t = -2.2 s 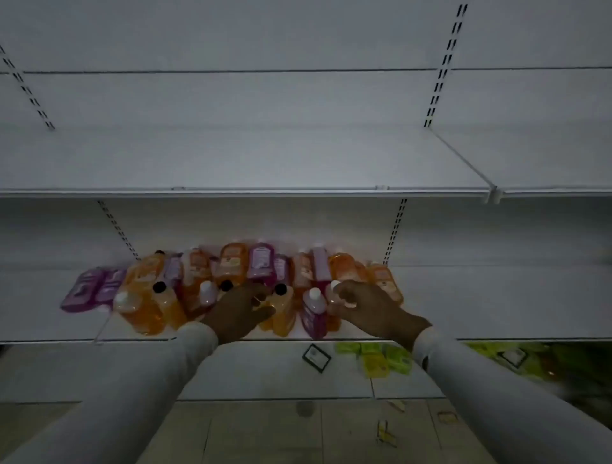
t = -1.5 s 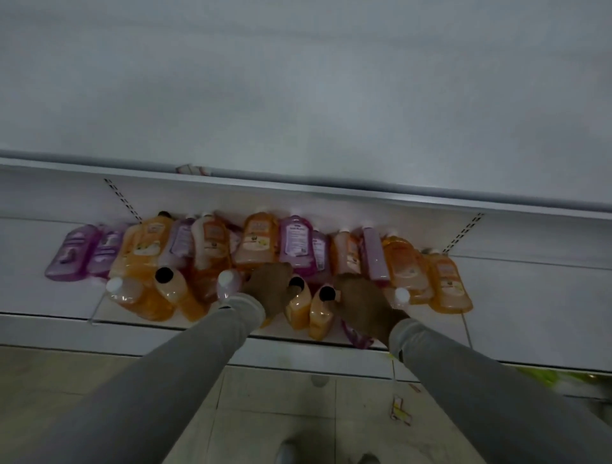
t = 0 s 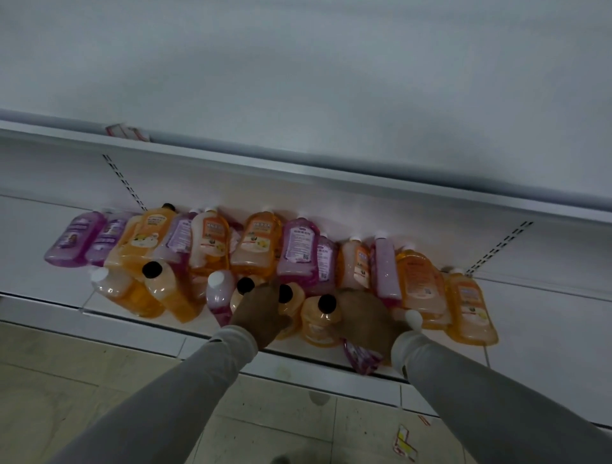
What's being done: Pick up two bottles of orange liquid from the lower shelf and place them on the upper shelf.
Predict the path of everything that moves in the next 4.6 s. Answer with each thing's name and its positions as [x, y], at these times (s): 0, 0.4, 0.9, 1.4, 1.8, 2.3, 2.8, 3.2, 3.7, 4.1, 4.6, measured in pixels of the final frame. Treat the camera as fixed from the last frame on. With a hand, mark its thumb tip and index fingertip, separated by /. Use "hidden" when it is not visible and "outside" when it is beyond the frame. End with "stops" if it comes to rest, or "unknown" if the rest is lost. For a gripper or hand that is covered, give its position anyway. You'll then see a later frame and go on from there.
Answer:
orange bottle with black cap: [290, 308] [282, 300] [257, 300] hidden hidden hidden hidden hidden outside outside outside
orange bottle with black cap: [321, 320] [329, 305] [376, 361] hidden hidden hidden hidden outside outside outside outside
left hand: [292, 319]/[287, 283] [286, 305]/[282, 273] [237, 342]/[251, 236] unknown
right hand: [322, 321]/[323, 307] [326, 315]/[329, 284] [373, 361]/[386, 285] unknown

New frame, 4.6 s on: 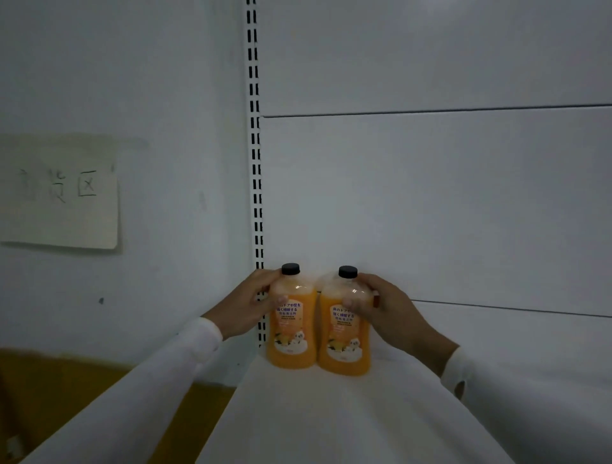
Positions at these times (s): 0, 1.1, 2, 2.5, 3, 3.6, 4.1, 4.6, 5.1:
left hand: [287, 291]/[295, 267] outside unknown

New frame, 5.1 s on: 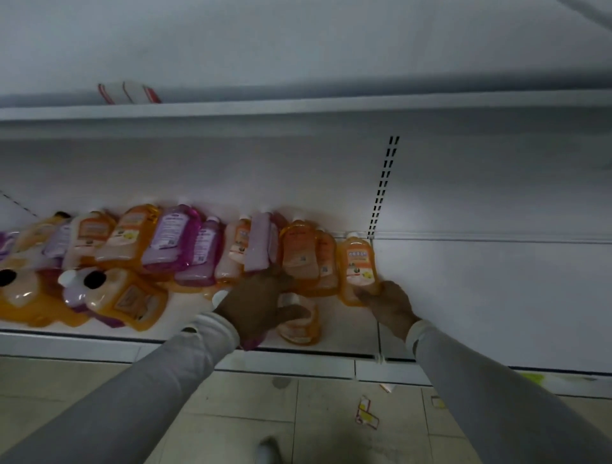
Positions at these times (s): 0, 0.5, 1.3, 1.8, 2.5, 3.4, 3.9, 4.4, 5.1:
orange bottle with white cap: [299, 320] [325, 315] [311, 340] hidden hidden hidden outside outside outside
orange bottle with white cap: [358, 271] [378, 323] [403, 343] hidden hidden hidden outside outside outside
left hand: [310, 312]/[297, 291] [330, 309]/[324, 279] [327, 358]/[314, 298] unknown
right hand: [350, 289]/[362, 289] [379, 341]/[387, 336] [387, 356]/[412, 306] unknown

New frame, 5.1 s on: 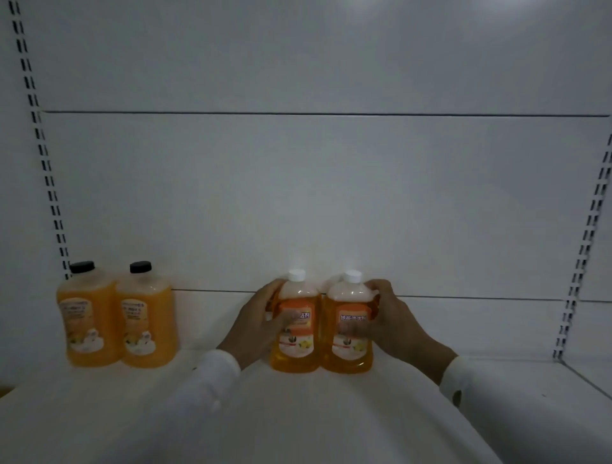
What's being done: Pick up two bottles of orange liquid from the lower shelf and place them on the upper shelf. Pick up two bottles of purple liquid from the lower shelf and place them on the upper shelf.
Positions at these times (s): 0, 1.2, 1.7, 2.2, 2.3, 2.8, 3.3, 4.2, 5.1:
orange bottle with white cap: [349, 323] [362, 322] stops
left hand: [298, 310]/[293, 282] outside outside outside outside outside outside outside outside
right hand: [340, 326]/[360, 285] outside unknown

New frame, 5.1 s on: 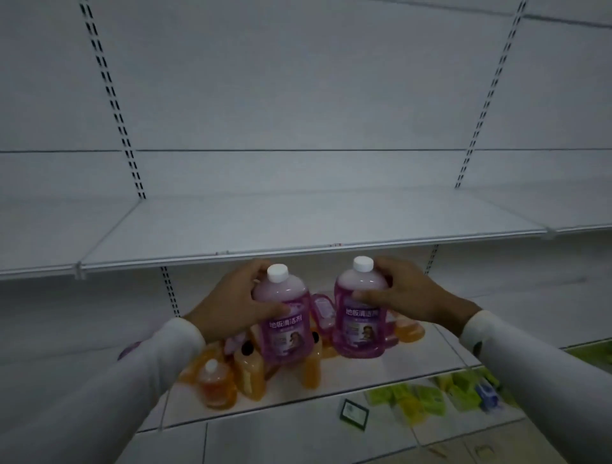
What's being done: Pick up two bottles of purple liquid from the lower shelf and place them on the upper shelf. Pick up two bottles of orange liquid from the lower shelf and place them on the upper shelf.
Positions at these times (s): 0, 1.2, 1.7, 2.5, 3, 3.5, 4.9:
purple bottle with white cap: [283, 316] outside outside [63, 170] [66, 169] [39, 162] hidden
purple bottle with white cap: [361, 310] [39, 178] [74, 173] [113, 170] [113, 169] [93, 164] hidden
left hand: [290, 310]/[283, 272] outside outside [59, 151]/[56, 131] [61, 152]/[56, 131] [45, 169]/[48, 149] [362, 365]/[358, 343]
right hand: [352, 293]/[355, 271] outside/[11, 134] [37, 147]/[61, 137] [97, 154]/[112, 138] [96, 155]/[119, 138] [96, 153]/[123, 136] [412, 361]/[428, 345]

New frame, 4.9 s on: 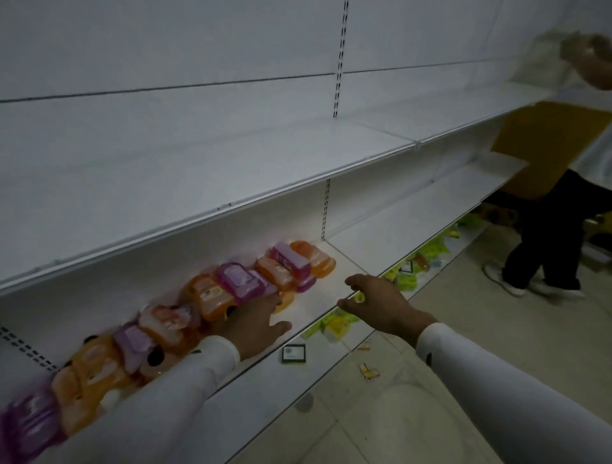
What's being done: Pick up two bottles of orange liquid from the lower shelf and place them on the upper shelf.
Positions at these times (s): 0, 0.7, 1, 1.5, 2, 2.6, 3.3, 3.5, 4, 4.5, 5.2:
orange bottle with white cap: [312, 256] [312, 256] [312, 256] [309, 253] [336, 261] [333, 266] [347, 267] [346, 268] [348, 268] [367, 240] [229, 175]
orange bottle with white cap: [324, 266] [324, 266] [324, 266] [317, 260] [351, 255] [360, 254] [362, 258] [361, 259] [366, 256] [406, 223] [294, 103]
left hand: [292, 322]/[282, 301] [328, 262]/[320, 262] [330, 256]/[318, 253] [320, 261]/[309, 252] [347, 272]/[341, 274] [343, 270]/[331, 276] [353, 257]/[334, 267] [357, 257]/[341, 268] [359, 266]/[339, 262] [384, 241]/[353, 222] [270, 165]/[178, 130]
right hand: [337, 300]/[345, 278] [346, 250]/[345, 242] [347, 253]/[343, 249] [326, 260]/[331, 265] [362, 257]/[369, 262] [370, 256]/[371, 255] [361, 249]/[365, 247] [357, 252]/[359, 253] [368, 255]/[365, 246] [414, 225]/[407, 205] [317, 99]/[289, 59]

